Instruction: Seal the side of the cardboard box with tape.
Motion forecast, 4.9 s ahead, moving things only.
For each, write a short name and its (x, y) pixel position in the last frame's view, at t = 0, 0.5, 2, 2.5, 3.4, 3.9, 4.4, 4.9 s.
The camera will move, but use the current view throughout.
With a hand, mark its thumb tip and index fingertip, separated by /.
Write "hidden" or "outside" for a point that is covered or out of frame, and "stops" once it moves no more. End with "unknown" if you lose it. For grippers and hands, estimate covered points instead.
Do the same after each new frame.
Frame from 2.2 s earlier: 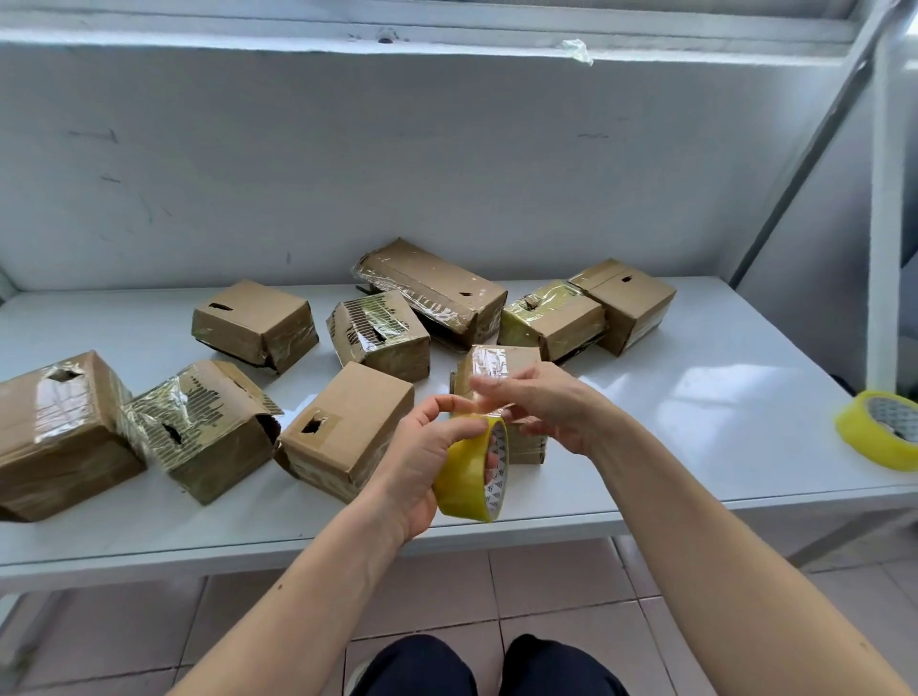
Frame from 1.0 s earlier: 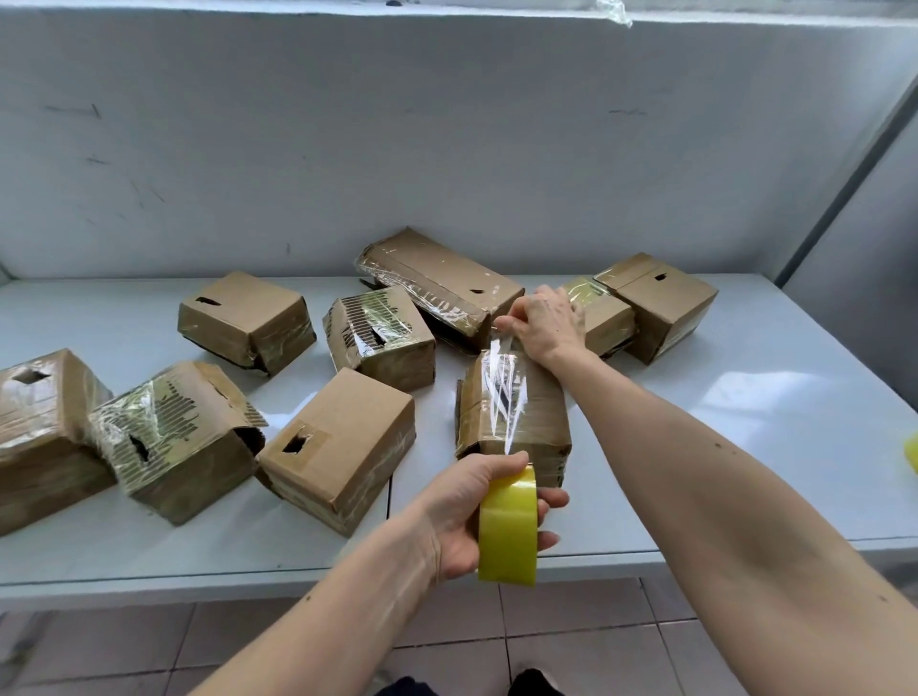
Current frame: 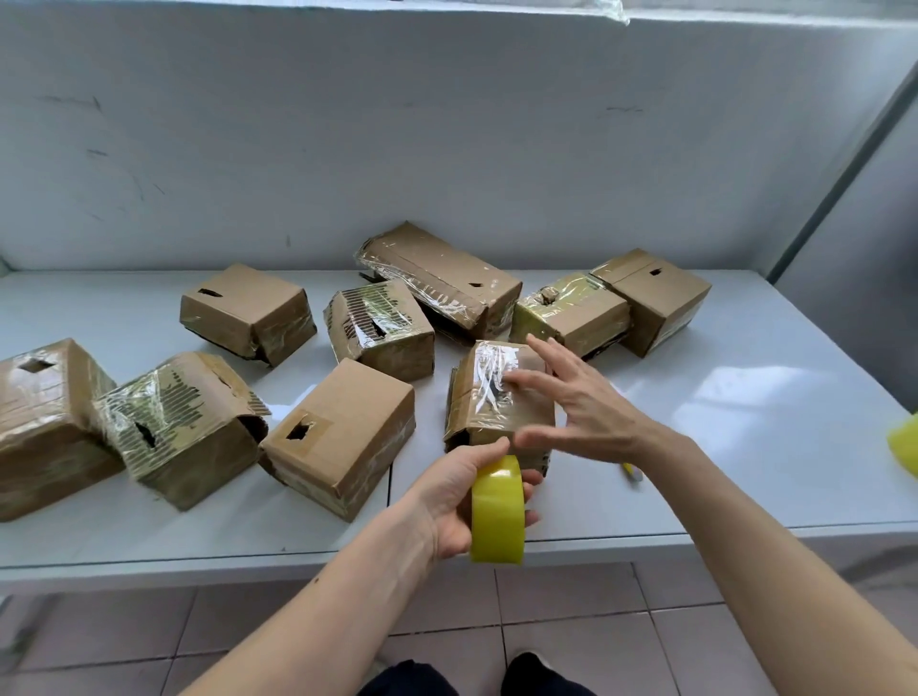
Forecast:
small taped cardboard box: (499, 402) (501, 391) (494, 376) (500, 374) (506, 349) (511, 293) (501, 361) (492, 397)
yellow tape roll: (498, 509) (502, 488) (502, 451) (502, 458) (485, 455) (472, 462) (478, 525) (478, 518)
left hand: (517, 445)/(531, 467) (521, 467)/(541, 453) (519, 406)/(521, 407) (510, 406)/(498, 401) (504, 434)/(501, 398) (501, 433)/(491, 413) (503, 436)/(501, 458) (497, 442)/(500, 457)
right hand: (517, 433)/(498, 377) (521, 407)/(508, 362) (490, 323)/(505, 335) (496, 314)/(511, 318) (514, 317)/(523, 291) (512, 293)/(535, 241) (517, 290)/(527, 323) (500, 332)/(517, 375)

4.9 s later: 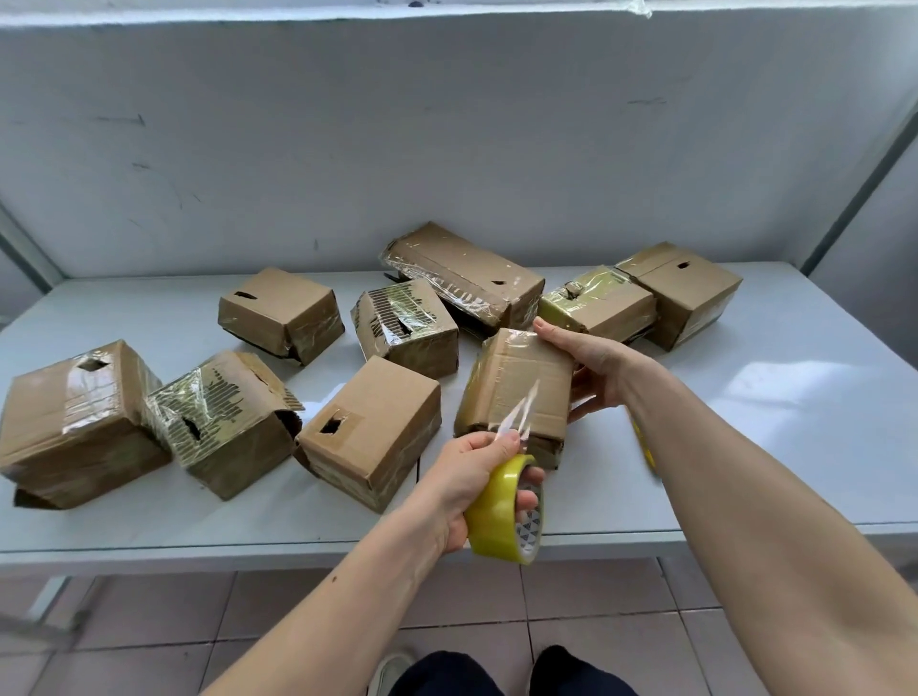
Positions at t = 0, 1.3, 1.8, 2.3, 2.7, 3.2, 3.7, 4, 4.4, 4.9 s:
small taped cardboard box: (516, 393) (529, 387) (524, 386) (518, 401) (527, 400) (527, 388) (524, 375) (537, 362) (549, 361) (549, 361)
yellow tape roll: (505, 509) (500, 540) (505, 520) (514, 515) (517, 498) (515, 475) (519, 457) (529, 432) (539, 426) (539, 430)
yellow utility knife: (645, 448) (645, 448) (645, 448) (645, 448) (645, 448) (645, 448) (645, 439) (645, 435) (645, 431) (663, 363)
left hand: (522, 435)/(526, 451) (530, 466)/(541, 500) (532, 452)/(517, 445) (526, 449)/(514, 454) (530, 435)/(518, 437) (537, 412)/(519, 413) (543, 409)/(517, 403) (551, 395)/(538, 374) (552, 385)/(546, 368) (557, 393)/(540, 378)
right hand: (524, 328)/(541, 371) (549, 409)/(525, 329) (549, 397)/(524, 331) (534, 391)/(522, 350) (547, 394)/(524, 370) (501, 338)/(529, 357) (499, 309)/(540, 317) (517, 287)/(538, 311) (628, 400)/(647, 405) (648, 365)/(655, 371)

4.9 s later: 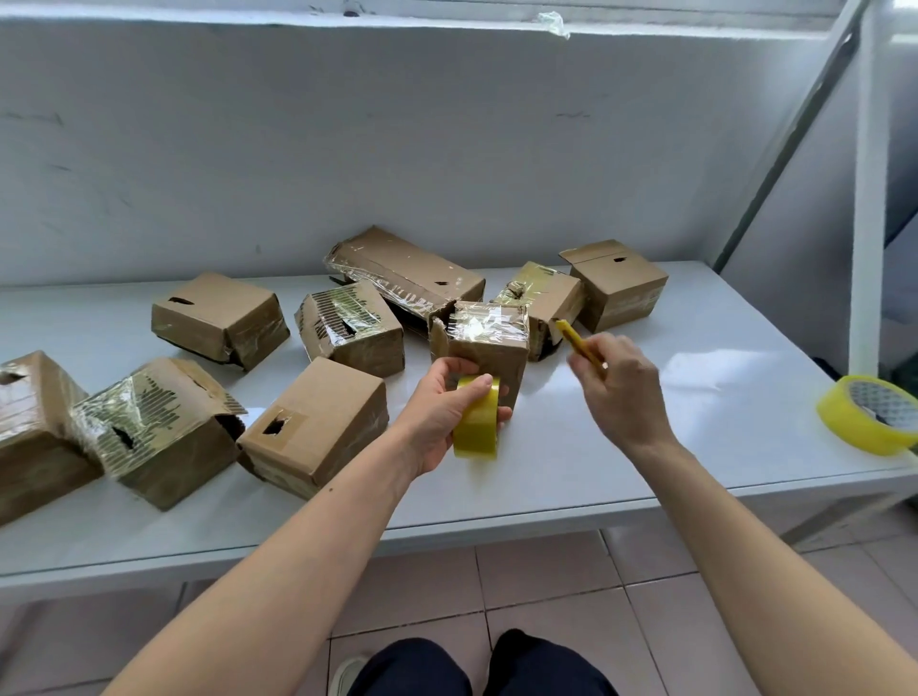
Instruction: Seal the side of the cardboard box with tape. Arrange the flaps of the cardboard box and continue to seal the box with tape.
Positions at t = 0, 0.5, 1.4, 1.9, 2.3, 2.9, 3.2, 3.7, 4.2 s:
small taped cardboard box: (483, 349) (483, 349) (483, 349) (483, 349) (483, 349) (483, 349) (478, 349) (473, 397) (474, 400)
yellow tape roll: (476, 418) (473, 416) (444, 457) (458, 442) (474, 441) (608, 397) (591, 404) stops
yellow utility knife: (584, 350) (520, 372) (489, 336) (469, 376) (491, 395) (658, 368) (587, 403) (577, 390) (577, 390)
left hand: (494, 383)/(479, 371) (489, 380)/(476, 368) (458, 413)/(452, 409) (475, 393)/(464, 384) (499, 418)/(455, 381) (477, 362)/(419, 293) (473, 380)/(443, 292) (497, 421)/(447, 350) (494, 422)/(447, 353)
right hand: (575, 354)/(581, 360) (536, 383)/(540, 385) (470, 350)/(489, 341) (468, 367)/(488, 396) (489, 382)/(500, 399) (603, 386)/(608, 337) (575, 350)/(572, 345) (462, 317)/(482, 333) (467, 316)/(487, 330)

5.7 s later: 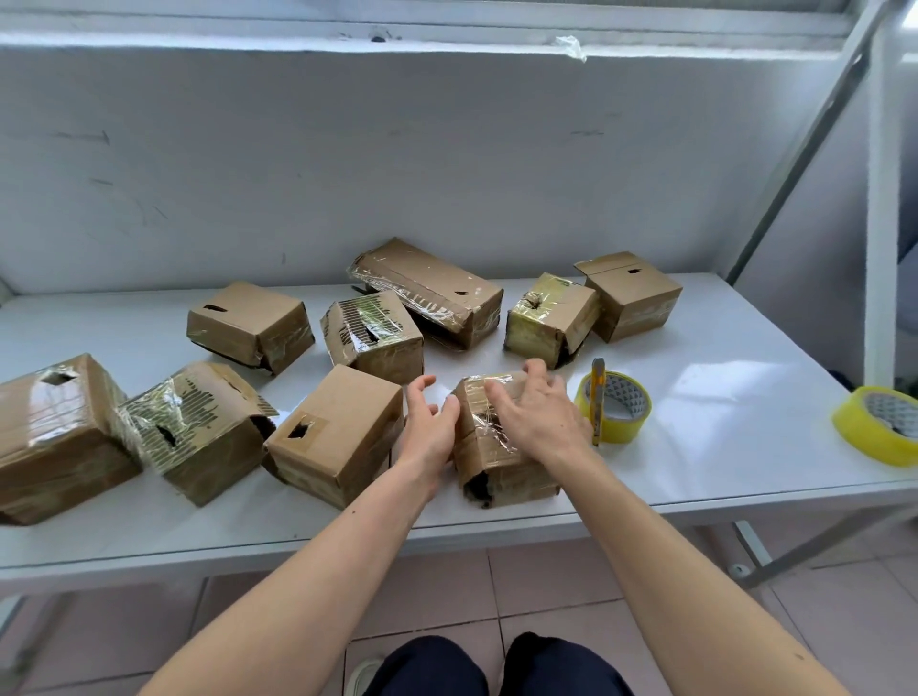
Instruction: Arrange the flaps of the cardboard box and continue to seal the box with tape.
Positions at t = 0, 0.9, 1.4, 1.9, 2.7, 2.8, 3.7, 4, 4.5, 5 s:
small taped cardboard box: (502, 441) (486, 403) (483, 401) (495, 424) (487, 405) (480, 426) (488, 436) stops
yellow tape roll: (612, 408) (612, 408) (612, 408) (612, 408) (612, 408) (612, 408) (612, 408) (616, 403) (598, 351) (509, 336)
yellow utility knife: (597, 400) (597, 400) (597, 400) (597, 400) (597, 400) (597, 400) (597, 391) (597, 389) (646, 325) (552, 304)
left hand: (456, 395)/(442, 377) (436, 353)/(470, 353) (440, 352)/(467, 360) (452, 350)/(480, 364) (451, 371)/(434, 354) (453, 370)/(442, 356) (479, 381)/(475, 346) (475, 370)/(482, 347) (547, 364)/(532, 336) (506, 333)/(514, 324)
right hand: (494, 379)/(523, 370) (467, 323)/(493, 341) (463, 334)/(486, 344) (477, 338)/(501, 353) (524, 343)/(491, 373) (516, 340)/(499, 390) (559, 371)/(572, 380) (574, 407)/(592, 405) (604, 306)/(616, 325) (566, 269)/(631, 265)

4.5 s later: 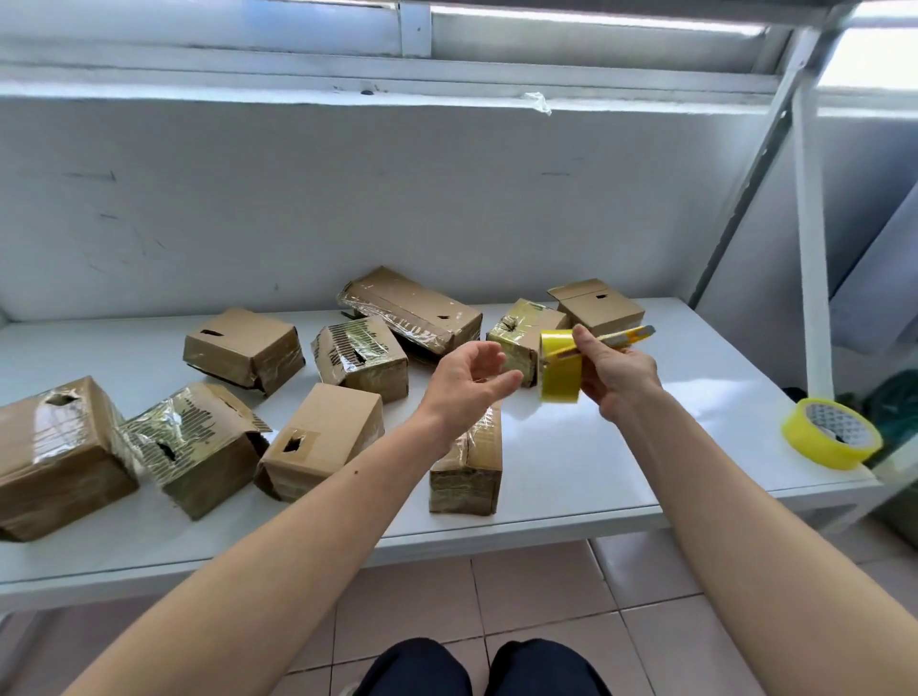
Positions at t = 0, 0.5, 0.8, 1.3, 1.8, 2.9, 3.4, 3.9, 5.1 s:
small taped cardboard box: (468, 456) (468, 456) (468, 456) (468, 456) (468, 456) (468, 456) (468, 456) (468, 456) (467, 422)
yellow tape roll: (561, 366) (477, 353) (461, 376) (440, 419) (434, 483) (457, 536) (462, 537) (467, 533) (468, 499)
yellow utility knife: (602, 343) (520, 325) (490, 330) (505, 298) (500, 309) (486, 359) (482, 376) (480, 364) hidden
left hand: (517, 379)/(504, 354) (480, 351)/(486, 343) (468, 351)/(474, 350) (474, 350)/(460, 382) (478, 423)/(463, 407) (471, 443)/(490, 498) (476, 453)/(489, 503) (474, 447)/(496, 502) (485, 435)/(499, 470)
right hand: (567, 327)/(580, 344) (531, 295)/(589, 291) (474, 335)/(485, 330) (485, 299)/(500, 320) (487, 304)/(502, 320) (475, 358)/(490, 365) (473, 377)/(491, 383) (462, 361)/(475, 382) (455, 385)/(453, 361)

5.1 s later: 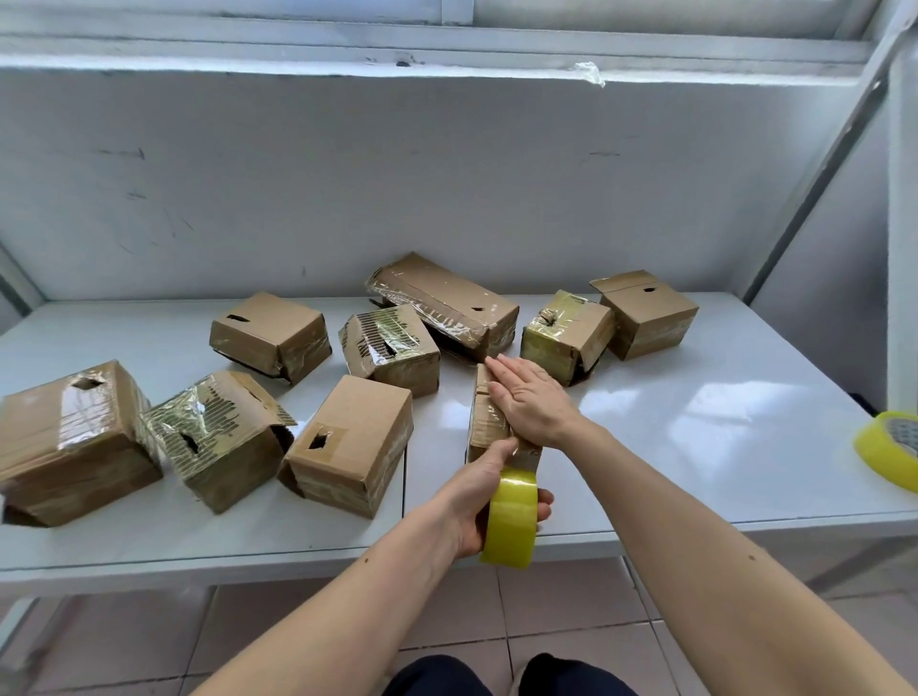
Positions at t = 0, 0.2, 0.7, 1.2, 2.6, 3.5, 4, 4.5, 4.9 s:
small taped cardboard box: (502, 423) (502, 425) (504, 416) (504, 398) (495, 414) (496, 396) (497, 383) (495, 411) (498, 409)
yellow tape roll: (511, 518) (513, 523) (498, 513) (516, 485) (477, 503) (475, 491) (468, 504) (479, 514) (493, 505)
left hand: (525, 441)/(538, 480) (533, 468)/(533, 486) (516, 482)/(529, 482) (521, 453)/(526, 439) (503, 450)/(496, 447) (490, 449)/(487, 435) (507, 441)/(493, 462) (507, 444)/(505, 468) (514, 435)/(522, 464)
right hand: (491, 383)/(488, 357) (493, 386)/(490, 357) (521, 430)/(513, 391) (537, 354)/(525, 373) (489, 345)/(522, 355) (504, 390)/(508, 361) (522, 314)/(510, 339) (518, 341)/(503, 396) (509, 334)/(511, 345)

